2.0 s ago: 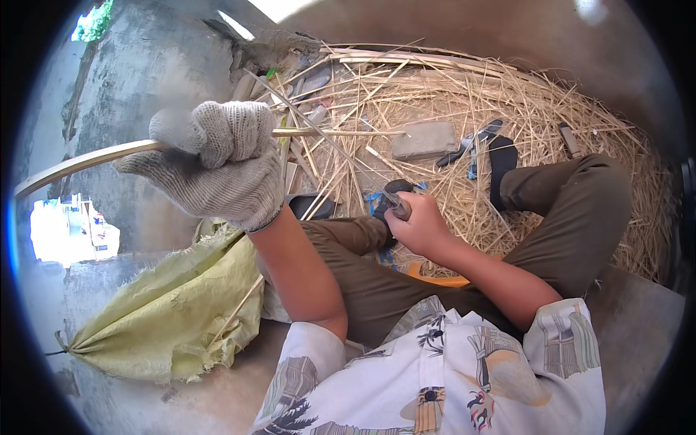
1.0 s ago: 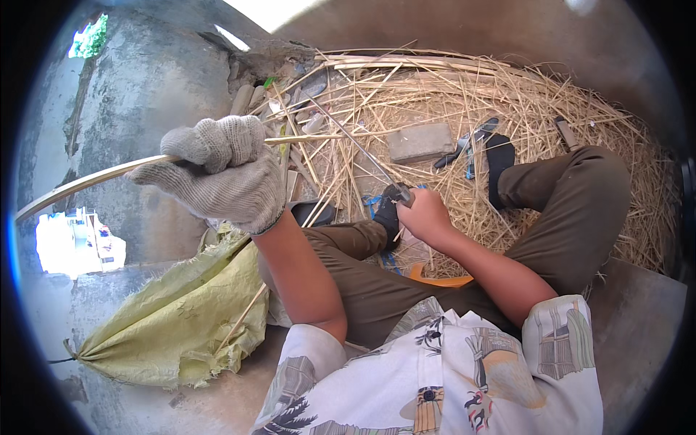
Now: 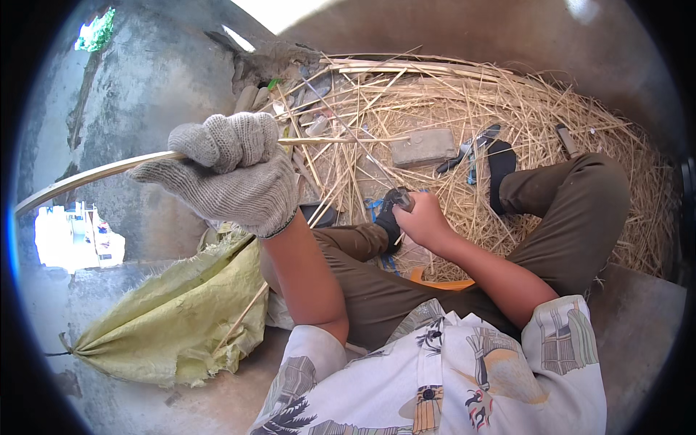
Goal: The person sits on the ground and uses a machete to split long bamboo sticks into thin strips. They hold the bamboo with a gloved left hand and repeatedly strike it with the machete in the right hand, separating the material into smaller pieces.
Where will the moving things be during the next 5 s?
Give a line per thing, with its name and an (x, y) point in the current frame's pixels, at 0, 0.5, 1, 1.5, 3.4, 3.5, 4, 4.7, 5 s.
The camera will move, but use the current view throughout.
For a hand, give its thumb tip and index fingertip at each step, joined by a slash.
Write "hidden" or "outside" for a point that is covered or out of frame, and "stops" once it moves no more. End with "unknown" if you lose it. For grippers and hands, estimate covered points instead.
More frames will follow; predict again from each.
long thin bamboo strip: (285, 141) (287, 148) (285, 152) (285, 151) (263, 145) (264, 146) (263, 146) (260, 147) (223, 215)
machete: (355, 141) (353, 153) (358, 150) (371, 151) (356, 160) (386, 163) stops
left hand: (134, 182)/(209, 179) (128, 197)/(206, 187) (130, 208)/(207, 191) (127, 205)/(202, 190) (122, 176)/(185, 175) (124, 171)/(188, 172) (125, 176)/(187, 175) (124, 179)/(183, 177) (80, 302)/(129, 296)
right hand: (396, 208)/(404, 213) (396, 213)/(404, 219) (403, 208)/(411, 213) (408, 207)/(416, 211) (400, 216)/(408, 217) (411, 212)/(419, 214) (417, 213)/(423, 214) (412, 214)/(418, 215) (415, 207)/(424, 208)

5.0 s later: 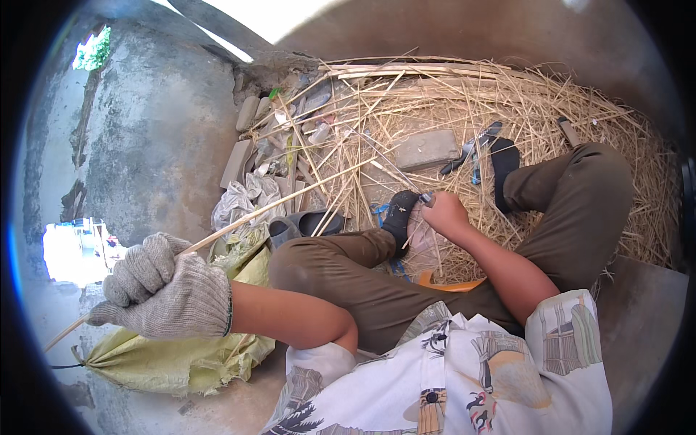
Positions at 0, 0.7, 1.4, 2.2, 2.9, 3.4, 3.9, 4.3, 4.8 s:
long thin bamboo strip: (231, 227) (223, 237) (230, 251) (280, 160) (266, 165) (243, 204) (238, 235) (241, 251) (272, 174)
machete: (389, 163) (391, 158) (447, 133) (395, 159) (390, 165) (366, 158) (365, 156) (414, 145) (378, 167)
left hand: (95, 313)/(142, 307) (103, 335)/(143, 327) (119, 380)/(153, 366) (125, 204)/(202, 201) (126, 206)/(192, 205) (96, 291)/(154, 288) (118, 377)/(153, 366) (133, 399)/(164, 388) (145, 227)/(210, 211)
right hand: (421, 209)/(430, 210) (425, 209)/(432, 207) (443, 188)/(444, 197) (421, 212)/(429, 215) (420, 211)/(427, 215) (416, 209)/(422, 207) (420, 201)/(427, 200) (432, 193)/(438, 199) (412, 217)/(420, 219)

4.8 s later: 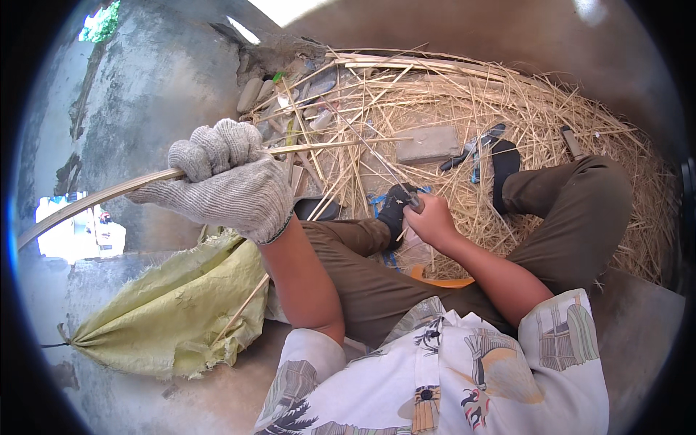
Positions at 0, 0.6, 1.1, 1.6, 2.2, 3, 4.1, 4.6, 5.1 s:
long thin bamboo strip: (274, 151) (270, 157) (239, 186) (227, 218) (234, 228) (252, 237) (255, 160) (260, 155) (256, 160)
machete: (377, 157) (391, 159) (382, 150) (381, 143) (357, 142) (423, 146) (412, 137) (387, 151) (385, 154)
left hand: (135, 199)/(205, 185) (132, 205)/(198, 193) (100, 264)/(158, 250) (103, 314)/(140, 323) (111, 358)/(139, 358) (122, 379)/(147, 379) (134, 209)/(185, 192) stops
right hand: (408, 209)/(416, 212) (417, 208)/(425, 210) (419, 203)/(427, 204) (420, 199)/(427, 200) (412, 198)/(419, 197) (436, 197)/(440, 199) (428, 197)/(433, 208) (420, 203)/(427, 208) (413, 204)/(421, 206)

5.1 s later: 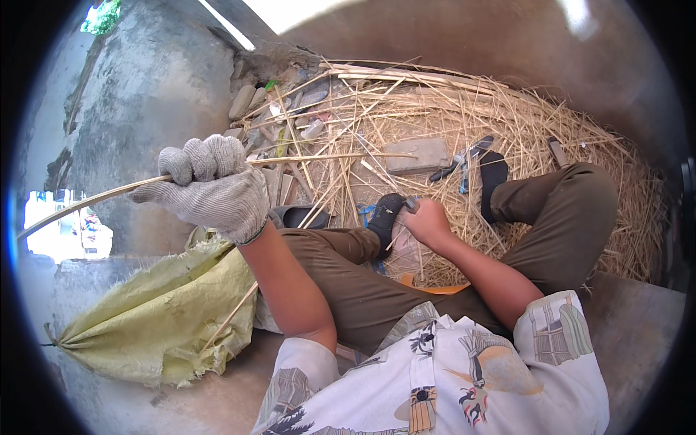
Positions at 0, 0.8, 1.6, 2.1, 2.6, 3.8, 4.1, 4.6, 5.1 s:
long thin bamboo strip: (259, 161) (266, 161) (265, 159) (270, 158) (263, 159) (241, 210) (245, 211) (244, 224) (243, 229)
machete: (378, 163) (362, 156) (376, 169) (381, 156) (373, 161) (341, 145) (354, 146) (361, 128) (332, 158)
left hand: (130, 201)/(188, 187) (128, 197)/(188, 187) (125, 200)/(184, 186) (124, 205)/(187, 186) (127, 204)/(187, 184) (97, 328)/(133, 329) (107, 359)/(140, 330) (117, 385)/(138, 375) (122, 405)/(142, 387)
right hand: (405, 213)/(412, 215) (399, 220)/(405, 223) (401, 216)/(408, 218) (407, 219)/(412, 223) (409, 217)/(415, 220) (395, 205)/(403, 204) (400, 208)/(406, 209) (408, 197)/(413, 196) (400, 204)/(407, 202)

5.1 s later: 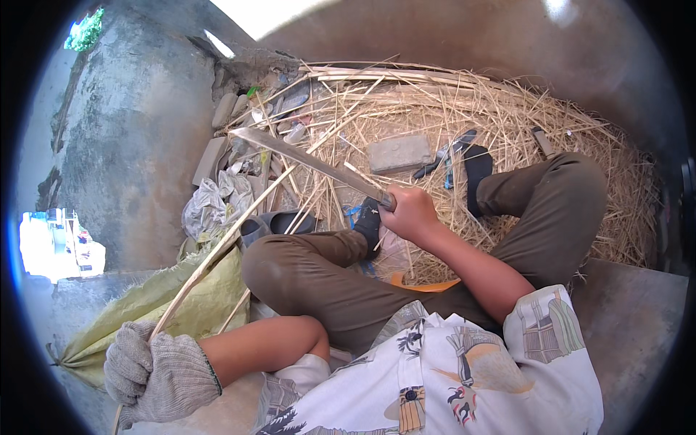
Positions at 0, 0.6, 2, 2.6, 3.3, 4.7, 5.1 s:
long thin bamboo strip: (226, 238) (238, 262) (250, 170) (249, 173) (247, 169) (242, 170) (238, 170)
machete: (313, 162) (384, 137) (410, 158) (376, 159) (356, 161) (350, 159) (370, 164)
left hand: (124, 417)/(141, 399) (124, 425)/(146, 410) (128, 205)/(180, 179) (124, 212)/(169, 186) (126, 203)/(165, 166) (124, 191)/(164, 165) (122, 193)/(161, 163)
right hand: (384, 204)/(391, 201) (411, 190)/(416, 191) (419, 208)/(419, 215) (405, 216)/(410, 218) (391, 219)/(396, 221) (392, 215)/(396, 215) (398, 215)/(402, 216)

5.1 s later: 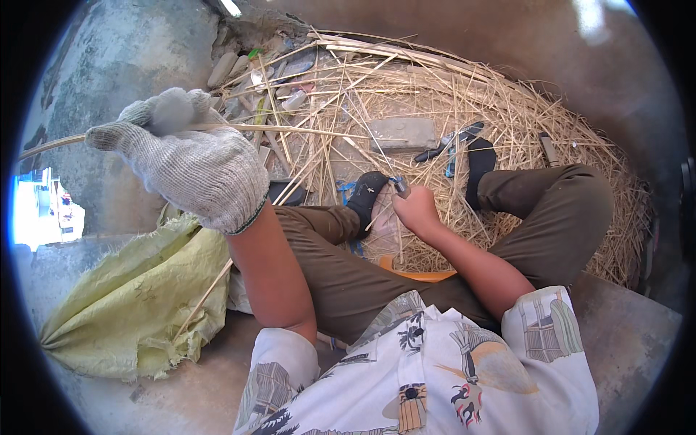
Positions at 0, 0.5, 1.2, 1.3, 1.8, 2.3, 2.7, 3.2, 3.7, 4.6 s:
long thin bamboo strip: (239, 127) (238, 129) (237, 139) (226, 146) (205, 170) (194, 190) (193, 205) (204, 216) (203, 212) (214, 149)
machete: (373, 140) (370, 142) (356, 141) (367, 149) (372, 144) (373, 137) (387, 129) (391, 133) (351, 128) (381, 144)
left hand: (94, 149)/(146, 113) (92, 149)/(142, 116) (89, 161)/(151, 142) (80, 187)/(134, 166) (64, 263)/(97, 246) (65, 295)/(89, 284) (69, 324)/(88, 316) (73, 327)/(93, 332) (78, 332)/(100, 330) (70, 215)/(122, 197)
right hand: (396, 197)/(400, 199) (397, 197)/(401, 198) (394, 198)/(400, 202) (399, 200)/(405, 205) (396, 198)/(400, 199) (401, 195)/(405, 198) (408, 190)/(412, 192) (411, 189)/(417, 192) (397, 190)/(403, 191) (399, 197)/(407, 203)

